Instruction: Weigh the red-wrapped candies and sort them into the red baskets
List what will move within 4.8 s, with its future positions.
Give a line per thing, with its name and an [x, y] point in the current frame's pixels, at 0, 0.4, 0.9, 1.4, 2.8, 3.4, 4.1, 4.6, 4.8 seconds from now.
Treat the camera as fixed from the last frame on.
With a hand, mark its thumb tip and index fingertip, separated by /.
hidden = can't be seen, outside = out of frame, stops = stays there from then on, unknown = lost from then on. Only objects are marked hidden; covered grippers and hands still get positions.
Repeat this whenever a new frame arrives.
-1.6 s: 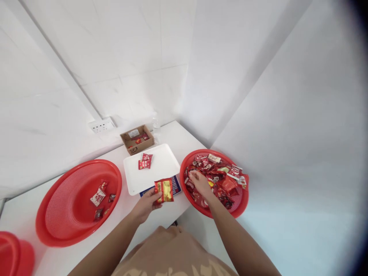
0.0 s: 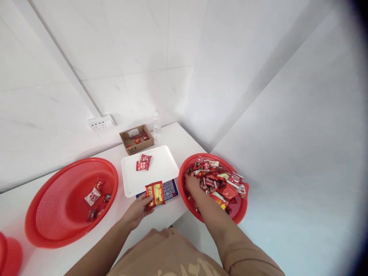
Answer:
red and gold snack packet: [155, 194] [155, 194] [157, 197] [155, 197] [149, 200] [164, 195] [157, 181] [149, 172] [149, 172]
red patterned candy packet: [142, 166] [142, 166] [142, 166] [142, 166] [142, 166] [142, 166] [136, 176] [135, 199] [145, 201]
red candy with white label: hidden hidden hidden hidden [171, 172] [171, 176] [170, 182] [171, 174] [166, 168]
red KitKat-style packet: hidden [200, 174] [199, 178] [197, 185] stops
left hand: [154, 194]/[154, 194] [155, 195]/[154, 194] [157, 197]/[156, 196] [154, 197]/[154, 196] [148, 200]/[148, 200] [159, 192]/[159, 189] [138, 177]/[135, 169] [136, 195]/[136, 194] [148, 194]/[148, 194]
right hand: [186, 181]/[185, 176] [194, 177]/[194, 173] [207, 177]/[206, 175] [202, 170]/[201, 164] [167, 173]/[167, 166] [164, 194]/[165, 192] [160, 183]/[161, 182] [166, 175]/[170, 167] [166, 166]/[175, 154]

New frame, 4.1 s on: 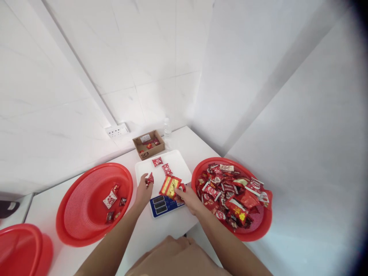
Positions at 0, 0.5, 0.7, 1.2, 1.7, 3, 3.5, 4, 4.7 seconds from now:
red and gold snack packet: [170, 186] [159, 177] stops
red patterned candy packet: [149, 180] [149, 203] [159, 206] [178, 218] [209, 203] [207, 211] [214, 221] [214, 219] [225, 207]
red candy with white label: [182, 187] [184, 179] [178, 172] [178, 167] stops
left hand: [151, 182]/[148, 174] [150, 200]/[151, 199] [161, 199]/[162, 199] [186, 219]/[179, 201] [163, 189]/[162, 179] [193, 174]/[192, 168] [212, 185]/[208, 179] [217, 184]/[213, 177] [202, 194]/[203, 193]
right hand: [173, 188]/[174, 187] [178, 180]/[182, 171] [178, 171]/[187, 159] [178, 208]/[173, 199] [213, 194]/[211, 190] [213, 197]/[209, 196] [219, 208]/[213, 205] [219, 209]/[213, 204] [232, 196]/[229, 193]

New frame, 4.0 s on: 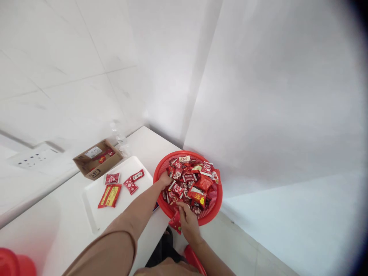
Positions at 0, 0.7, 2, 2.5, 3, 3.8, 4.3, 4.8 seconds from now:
red plastic basket: [10, 264] [10, 264] [10, 264] [10, 264] [10, 264] [10, 264] [10, 264] outside
red patterned candy packet: [176, 222] [186, 201] hidden hidden hidden hidden hidden hidden
orange-red packet with yellow logo: hidden [159, 201] [115, 246] [117, 255] [120, 249] [152, 220] [162, 212] [162, 210]
red candy with round white logo: hidden hidden hidden hidden [148, 181] [141, 187] stops
left hand: [179, 180]/[175, 174] [156, 204]/[160, 200] [106, 232]/[120, 230] [109, 240]/[122, 237] [113, 237]/[125, 234] [129, 223]/[129, 206] [90, 225]/[79, 216] unknown
right hand: [180, 207]/[175, 204] [190, 189]/[188, 186] [171, 183]/[166, 176] [162, 191]/[158, 186] [144, 182]/[143, 175] [150, 215]/[150, 210] [160, 206]/[161, 205] [160, 206]/[160, 205]

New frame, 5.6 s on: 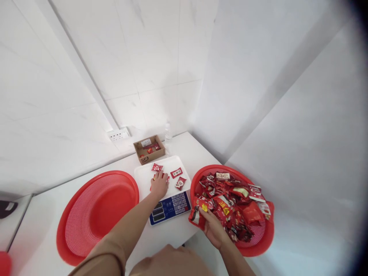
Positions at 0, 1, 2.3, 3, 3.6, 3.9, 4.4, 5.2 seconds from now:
red and gold snack packet: [156, 182] [117, 212] stops
red candy with white lettering: [157, 167] [158, 166] hidden [101, 204] stops
small red floral candy: [167, 179] hidden [130, 208] stops
red candy with white label: [177, 172] [177, 172] hidden [125, 194] stops
orange-red packet with yellow logo: [199, 213] [199, 213] [200, 214] [165, 218] [160, 223] [162, 220] [160, 219] [167, 205]
left hand: [167, 182]/[168, 176] [170, 171]/[162, 163] unknown
right hand: [199, 207]/[197, 205] [200, 206]/[198, 205] [198, 208]/[197, 205] [216, 202]/[216, 192] [214, 200]/[215, 188] [211, 198]/[212, 185] [224, 190]/[224, 186] [178, 195]/[176, 196]

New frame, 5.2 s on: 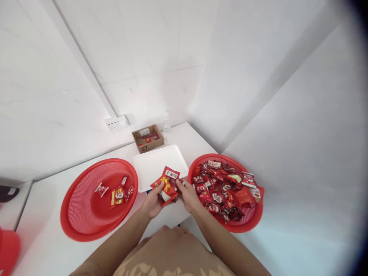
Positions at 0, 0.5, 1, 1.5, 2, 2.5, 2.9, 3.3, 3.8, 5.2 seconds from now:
orange-red packet with yellow logo: [164, 189] [152, 181] [148, 190] [161, 197] [163, 189] [164, 163] stops
red candy with white label: [171, 174] [167, 161] [176, 156] stops
bunch of red floral candies: hidden hidden hidden hidden [165, 204] [159, 193] [162, 204] [163, 207] [163, 208] [163, 202]
left hand: [166, 182]/[171, 182] [148, 176]/[152, 174] [145, 185]/[149, 184] [161, 188]/[165, 187] [161, 198]/[161, 193] [156, 195]/[155, 188] [167, 204]/[162, 191] [168, 202]/[164, 193] [169, 204]/[166, 200] [169, 196]/[165, 196]
right hand: [176, 179]/[174, 181] [171, 165]/[169, 169] [170, 169]/[173, 166] [162, 198]/[162, 186] [162, 188]/[165, 185] [167, 163]/[167, 161] [168, 203]/[168, 198] [202, 197]/[200, 193] [208, 183]/[207, 179] [207, 186]/[205, 178]

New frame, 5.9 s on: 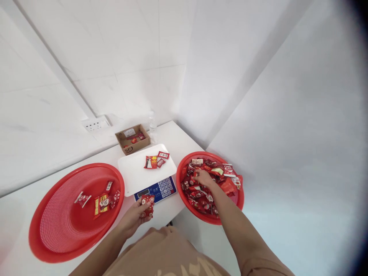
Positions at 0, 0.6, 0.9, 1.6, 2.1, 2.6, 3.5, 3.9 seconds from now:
bunch of red floral candies: [147, 207] [151, 210] [151, 208] [149, 207] [163, 209] [164, 211] [164, 197] [159, 197]
red and cream candy packet: hidden [207, 177] [199, 179] [164, 170] stops
left hand: [153, 201]/[150, 201] [157, 203]/[154, 202] [154, 201]/[152, 202] [153, 205]/[151, 203] [165, 209]/[164, 209] [168, 209]/[165, 211] [165, 198]/[162, 196] [160, 195]/[157, 194]
right hand: [194, 179]/[193, 175] [208, 169]/[206, 169] [201, 173]/[199, 171] [160, 186]/[157, 181] [167, 202]/[171, 205] [165, 207]/[166, 209] [168, 197]/[168, 198] [191, 194]/[191, 181]

